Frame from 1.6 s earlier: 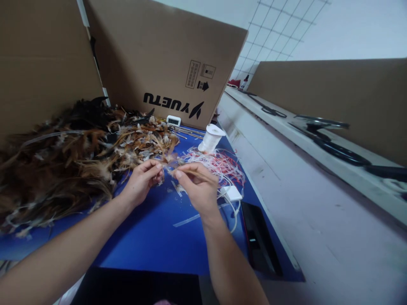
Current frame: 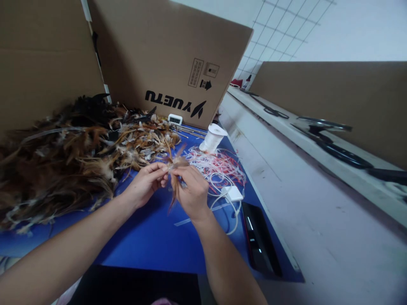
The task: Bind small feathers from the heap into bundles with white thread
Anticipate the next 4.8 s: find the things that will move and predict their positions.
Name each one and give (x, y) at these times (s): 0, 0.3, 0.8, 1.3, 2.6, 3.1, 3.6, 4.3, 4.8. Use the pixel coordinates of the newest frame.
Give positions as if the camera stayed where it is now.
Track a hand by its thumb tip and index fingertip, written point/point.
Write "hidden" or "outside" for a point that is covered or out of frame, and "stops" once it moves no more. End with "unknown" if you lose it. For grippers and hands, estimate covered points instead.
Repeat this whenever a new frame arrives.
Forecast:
small brown feather bundle: (174, 168) (175, 168) (176, 168) (177, 165) (172, 164) (164, 169) (150, 152) (145, 143) (139, 135)
left hand: (170, 170)/(166, 173) (171, 169)/(167, 172) (172, 171)/(169, 174) (172, 171)/(169, 174) (167, 169)/(160, 177) (159, 169)/(156, 170) (146, 161)/(140, 165) (143, 153)/(136, 159) (137, 146)/(132, 155)
right hand: (174, 173)/(169, 176) (175, 172)/(171, 177) (174, 173)/(173, 175) (174, 172)/(174, 171) (217, 158)/(202, 161) (193, 160)/(189, 164) (180, 179)/(178, 175) (175, 174)/(174, 175) (144, 206)/(145, 185)

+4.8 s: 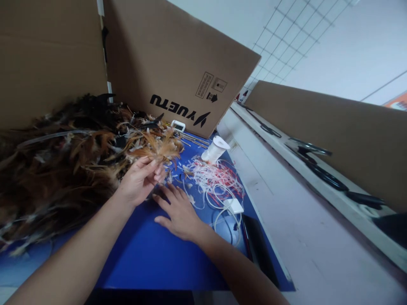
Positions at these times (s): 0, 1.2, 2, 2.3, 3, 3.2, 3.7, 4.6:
small brown feather bundle: (163, 152) (171, 155) (175, 160) (178, 161) (180, 161) (179, 161) (180, 163) (182, 163)
left hand: (162, 164)/(154, 171) (169, 170)/(155, 175) (172, 172)/(163, 174) (174, 174)/(164, 176) (175, 175)/(164, 178) (175, 175)/(165, 179) (176, 176)/(167, 178) (177, 175)/(168, 178)
right hand: (153, 220)/(153, 196) (203, 184)/(201, 185) (199, 182)/(195, 175) (206, 182)/(203, 178) (210, 182)/(209, 186) (224, 177)/(224, 181) (242, 177)/(240, 182) (206, 190)/(204, 191)

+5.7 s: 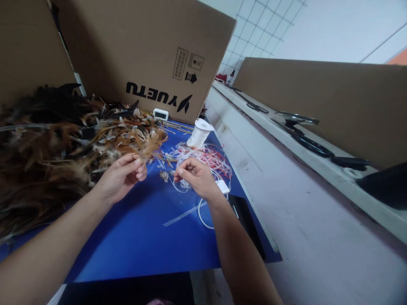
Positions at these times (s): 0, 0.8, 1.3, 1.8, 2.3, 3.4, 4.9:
small brown feather bundle: (149, 149) (160, 162) (164, 166) (165, 165) (166, 169) (161, 164) (165, 163)
short white binding thread: (175, 176) (157, 177) stops
left hand: (144, 163)/(137, 165) (156, 170)/(151, 174) (159, 172)/(156, 176) (159, 172)/(156, 176) (160, 173)/(159, 177) (156, 169)/(152, 173) (156, 168)/(153, 172)
right hand: (177, 170)/(180, 172) (160, 180)/(158, 179) (160, 178)/(162, 180) (163, 176)/(165, 180) (164, 175)/(163, 177) (169, 177)/(166, 181) (159, 181)/(160, 184)

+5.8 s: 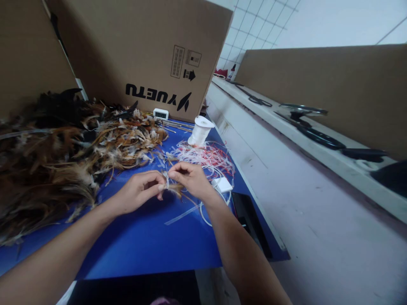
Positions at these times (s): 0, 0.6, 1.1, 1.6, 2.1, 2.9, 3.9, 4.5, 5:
small brown feather bundle: (173, 187) (168, 168) (167, 164) (170, 163) (170, 164) (171, 165) (166, 168) stops
short white binding thread: (167, 180) (157, 172) (159, 174) (163, 175) (163, 176) (165, 177) (160, 178) stops
left hand: (165, 186)/(162, 194) (155, 171)/(155, 174) (156, 180)/(160, 180) (158, 177)/(160, 175) (162, 179)/(162, 174) (161, 179)/(162, 180) (160, 177)/(158, 182) (156, 179)/(161, 182) (159, 179)/(161, 180)
right hand: (168, 174)/(169, 177) (158, 177)/(159, 181) (161, 172)/(162, 176) (165, 172)/(169, 174) (164, 173)/(170, 175) (165, 174)/(170, 175) (161, 181)/(162, 183) (163, 179)/(167, 179) (161, 181)/(168, 179)

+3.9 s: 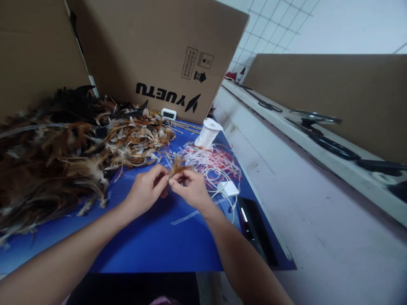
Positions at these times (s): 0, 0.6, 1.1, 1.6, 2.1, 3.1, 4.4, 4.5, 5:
small brown feather bundle: (176, 168) (177, 167) (178, 168) (176, 168) (176, 170) (173, 172) (175, 180) (175, 183) (176, 190)
left hand: (170, 177)/(168, 181) (166, 179)/(170, 181) (170, 178)/(171, 180) (170, 174)/(168, 174) (169, 175)/(167, 175) (168, 172)/(165, 173) (173, 177)/(169, 175) (175, 177)/(168, 176) (176, 183)/(173, 184)
right hand: (170, 180)/(172, 182) (172, 179)/(176, 179) (171, 180)/(178, 179) (170, 178)/(177, 178) (171, 180)/(178, 179) (171, 180)/(176, 176) (178, 178)/(182, 175) (178, 179)/(183, 175) (177, 180)/(179, 180)

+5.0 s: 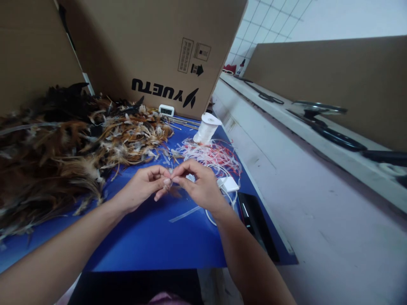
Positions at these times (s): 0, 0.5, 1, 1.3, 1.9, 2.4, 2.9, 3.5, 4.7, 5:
small brown feather bundle: (172, 187) (172, 189) (171, 189) (170, 189) (169, 183) (168, 181) (168, 177) (168, 176) stops
left hand: (173, 180)/(169, 182) (174, 184)/(167, 189) (172, 179)/(168, 181) (172, 181)/(168, 181) (172, 178)/(166, 179) (170, 181)/(164, 179) (170, 179)/(162, 175) (167, 178)/(161, 174) (167, 175)/(159, 171) (166, 175)/(158, 171)
right hand: (173, 177)/(174, 177) (175, 179)/(169, 185) (177, 179)/(170, 175) (173, 182)/(171, 181) (174, 181)/(173, 183) (173, 183)/(170, 185) (168, 182)/(172, 177) (169, 181)/(172, 179) (163, 175)/(167, 175) (163, 175)/(167, 176)

